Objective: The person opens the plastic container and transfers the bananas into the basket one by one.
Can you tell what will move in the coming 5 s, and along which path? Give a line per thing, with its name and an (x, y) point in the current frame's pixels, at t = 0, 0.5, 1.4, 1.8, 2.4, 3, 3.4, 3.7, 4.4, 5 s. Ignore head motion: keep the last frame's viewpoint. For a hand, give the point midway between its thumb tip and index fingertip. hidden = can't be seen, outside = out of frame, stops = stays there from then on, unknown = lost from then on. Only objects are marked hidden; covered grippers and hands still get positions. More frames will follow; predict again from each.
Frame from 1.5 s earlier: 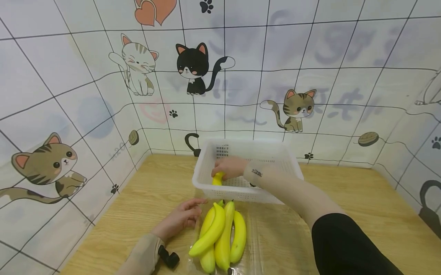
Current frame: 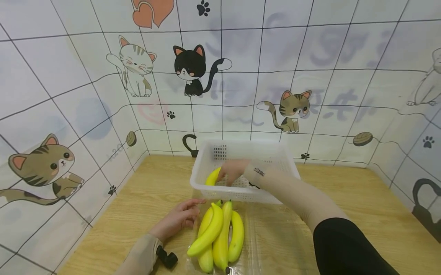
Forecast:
right hand: (224, 186) (225, 179) (219, 201) (212, 221) (210, 235) (210, 239) stops

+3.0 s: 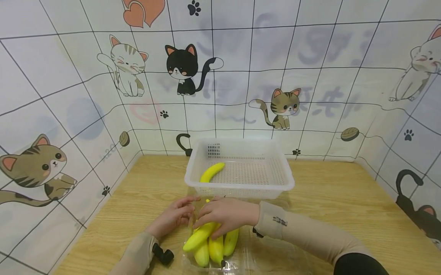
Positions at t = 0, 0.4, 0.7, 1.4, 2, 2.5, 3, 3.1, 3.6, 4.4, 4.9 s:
yellow banana: (207, 229) (206, 229) (206, 229) (207, 229) (207, 228) (207, 227) (206, 226) (206, 226) (206, 225) (206, 222) (206, 219)

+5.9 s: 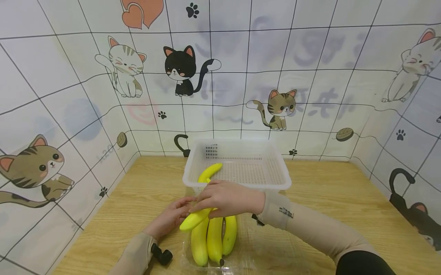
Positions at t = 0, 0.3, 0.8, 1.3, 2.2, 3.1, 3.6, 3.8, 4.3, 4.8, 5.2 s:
yellow banana: (204, 212) (205, 210) (206, 207) (208, 206) (210, 204) (213, 201) (215, 199) (216, 197) (218, 194) (221, 191) (222, 189)
right hand: (202, 215) (202, 213) (204, 210) (206, 209) (209, 207) (211, 203) (215, 202) (216, 201) (218, 198) (221, 195) (223, 193)

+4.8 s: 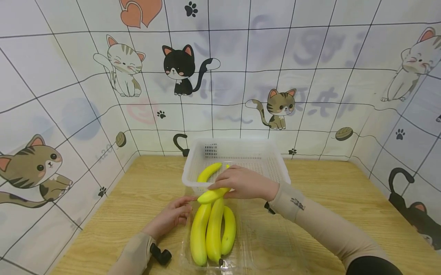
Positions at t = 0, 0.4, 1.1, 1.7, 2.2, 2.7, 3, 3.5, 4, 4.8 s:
yellow banana: (220, 191) (222, 188) (225, 185) (229, 182) (233, 179) (237, 175) (240, 174) (242, 174) (245, 176) (247, 178)
right hand: (220, 195) (222, 193) (225, 189) (229, 185) (233, 181) (237, 177) (240, 176) (242, 176) (245, 178) (247, 179)

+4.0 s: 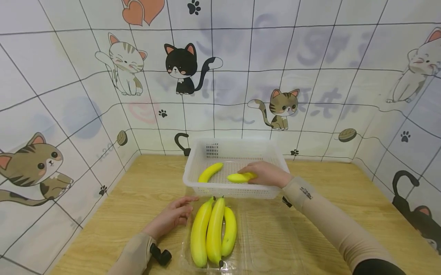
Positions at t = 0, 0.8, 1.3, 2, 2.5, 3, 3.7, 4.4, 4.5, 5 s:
yellow banana: (247, 176) (249, 178) (251, 180) (256, 183) (260, 183) (265, 183) stops
right hand: (246, 178) (249, 180) (250, 182) (252, 186) (252, 186) (247, 177) (223, 199) (205, 228) stops

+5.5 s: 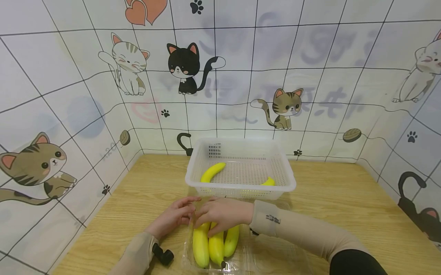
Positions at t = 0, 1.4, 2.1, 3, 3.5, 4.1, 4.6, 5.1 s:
right hand: (204, 233) (205, 228) (203, 226) (209, 218) (217, 216) (218, 223) (211, 227) (210, 226)

